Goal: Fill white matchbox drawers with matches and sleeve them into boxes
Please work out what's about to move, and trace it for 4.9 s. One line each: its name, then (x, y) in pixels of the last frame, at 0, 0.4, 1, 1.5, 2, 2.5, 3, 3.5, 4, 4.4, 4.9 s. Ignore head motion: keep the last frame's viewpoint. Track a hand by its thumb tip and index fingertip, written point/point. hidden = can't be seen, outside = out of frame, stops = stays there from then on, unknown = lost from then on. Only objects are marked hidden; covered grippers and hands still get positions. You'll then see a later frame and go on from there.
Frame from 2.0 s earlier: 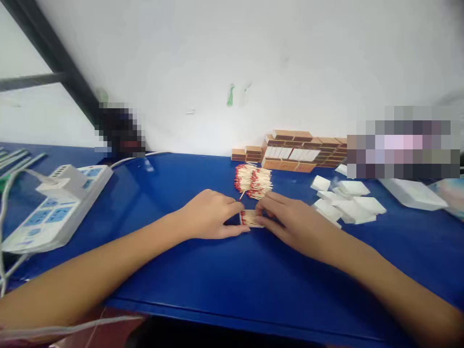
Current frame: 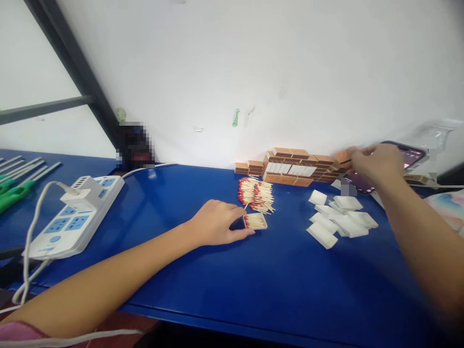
white drawer full of matches: (254, 221) (255, 206) (257, 206) (254, 207) (246, 204) hidden hidden hidden hidden hidden hidden
brown matchbox sleeve: (343, 157) (275, 201) (273, 203) (269, 201) (258, 202) (254, 206) (237, 162) (241, 164) stops
left hand: (254, 232)/(242, 222) (254, 217)/(245, 206) (257, 216)/(250, 201) (258, 219)/(249, 202) (257, 216)/(247, 199) (255, 220)/(246, 205) (237, 169)/(238, 163) (239, 168)/(239, 158) (242, 167)/(238, 163) (248, 170)/(247, 170) (252, 176)/(253, 180)
right hand: (349, 148)/(350, 158) (280, 190)/(285, 207) (278, 192)/(286, 211) (277, 197)/(272, 198) (273, 205)/(260, 193) (266, 216)/(257, 199) (280, 197)/(277, 195) (277, 201)/(277, 203) (278, 203)/(277, 205) (279, 203)/(277, 206) (282, 203)/(278, 208)

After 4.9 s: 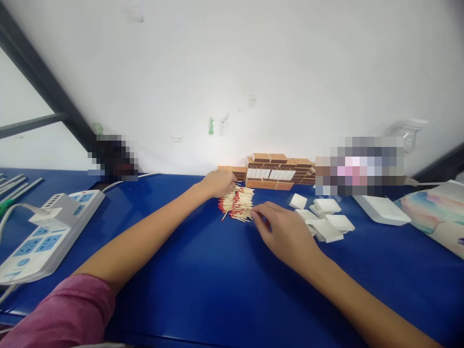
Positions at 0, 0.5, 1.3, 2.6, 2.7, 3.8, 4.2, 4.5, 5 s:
white matchbox drawer: (298, 201) (298, 201) (298, 201) (299, 200) (299, 200) (237, 252) (225, 250) (222, 245) (224, 245)
left hand: (233, 184)/(235, 187) (239, 187)/(235, 183) (231, 183)/(232, 186) (213, 218)/(217, 212) (215, 220)/(219, 216) (238, 278)/(242, 246) (237, 273)/(224, 251) (229, 264)/(219, 245) (224, 256)/(219, 239)

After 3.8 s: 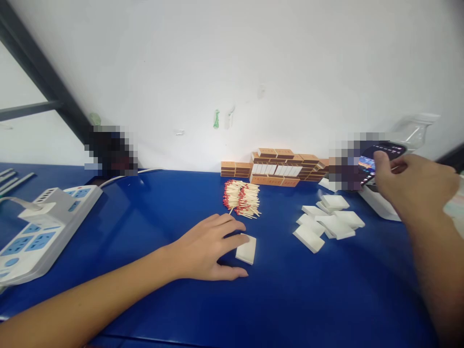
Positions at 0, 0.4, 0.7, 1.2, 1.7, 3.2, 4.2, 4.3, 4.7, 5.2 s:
white matchbox drawer: (246, 249) (234, 247) (231, 243) (231, 242) (233, 244) (235, 237) stops
small bunch of red-tipped matches: hidden hidden hidden hidden (243, 218) (250, 222) (251, 224) (251, 224) (254, 222) (255, 221)
left hand: (249, 277)/(252, 243) (247, 272)/(232, 248) (238, 262)/(226, 243) (232, 254)/(226, 236) (234, 254)/(227, 238) (232, 248)/(228, 233) stops
right hand: (379, 164)/(386, 169) (301, 184)/(310, 191) (257, 206)/(260, 205) (253, 217)/(262, 219) (248, 218)/(256, 221) (251, 222)/(263, 227) (253, 225)/(265, 231) (254, 224)/(264, 229) (257, 222)/(262, 225) (258, 221)/(265, 226)

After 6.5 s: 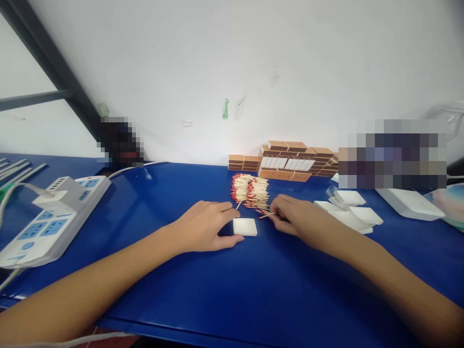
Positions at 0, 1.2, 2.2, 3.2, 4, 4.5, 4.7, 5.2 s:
white matchbox drawer: (245, 227) (249, 232) (248, 228) (252, 232) (253, 233) (249, 232) stops
small bunch of red-tipped matches: (266, 215) (251, 233) (249, 229) (252, 233) (254, 233) (249, 235) stops
left hand: (241, 238)/(238, 220) (245, 242)/(240, 228) (245, 239)/(240, 226) (246, 233)/(237, 225) (248, 238)/(250, 234) (248, 237)/(241, 237) (249, 240)/(242, 235) (247, 241)/(241, 234)
right hand: (275, 217)/(278, 220) (257, 233)/(261, 232) (261, 231)/(259, 237) (264, 230)/(261, 233) (257, 230)/(257, 228) (258, 232)/(261, 237) (257, 233)/(262, 240) (261, 233)/(257, 235)

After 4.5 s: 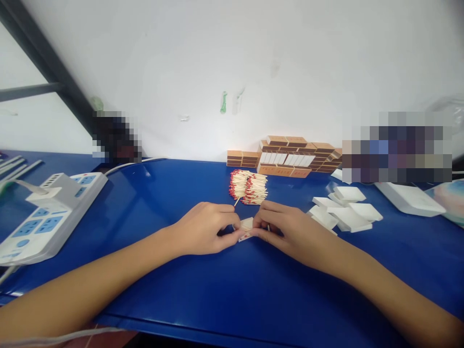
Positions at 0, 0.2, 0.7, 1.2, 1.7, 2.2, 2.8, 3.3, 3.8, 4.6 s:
white matchbox drawer: (246, 228) (246, 227) (246, 228) (246, 226) (245, 224) (245, 223) (242, 227) (244, 226) (244, 226) (252, 218)
left hand: (245, 234)/(238, 234) (246, 237)/(239, 232) (244, 238)/(238, 230) (242, 229)/(237, 231) (240, 225)/(236, 229) (242, 225)/(237, 230) (246, 239)/(242, 222) (246, 236)/(246, 215) (246, 236)/(247, 215) (244, 237)/(238, 214)
right hand: (255, 229)/(258, 234) (254, 230)/(259, 236) (258, 230)/(255, 231) (257, 229)/(253, 233) (256, 230)/(252, 233) (266, 222)/(257, 220) (258, 224)/(253, 225) (275, 220)/(296, 228) (266, 229)/(280, 236) (262, 218)/(271, 225)

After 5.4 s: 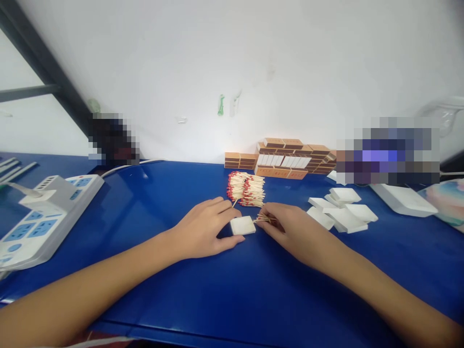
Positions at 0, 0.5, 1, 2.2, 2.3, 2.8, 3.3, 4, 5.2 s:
white matchbox drawer: (243, 225) (242, 224) (242, 223) (247, 232) (246, 231) (243, 232) (247, 234) (244, 230) (254, 242)
small bunch of red-tipped matches: (262, 218) (266, 216) (263, 214) (252, 234) (251, 234) (249, 234) (251, 237) (250, 231) (254, 238)
left hand: (244, 239)/(241, 222) (242, 235)/(240, 219) (241, 235)/(240, 220) (247, 241)/(247, 225) (247, 241)/(246, 225) (248, 244)/(245, 227) (251, 245)/(250, 226) (251, 249)/(248, 218) (248, 250)/(249, 235)
right hand: (260, 219)/(269, 229) (269, 213)/(272, 219) (270, 206)/(270, 210) (256, 229)/(254, 232) (256, 231)/(256, 236) (250, 234)/(253, 239) (256, 235)/(257, 238) (258, 221)/(263, 227) (263, 223)/(271, 230)

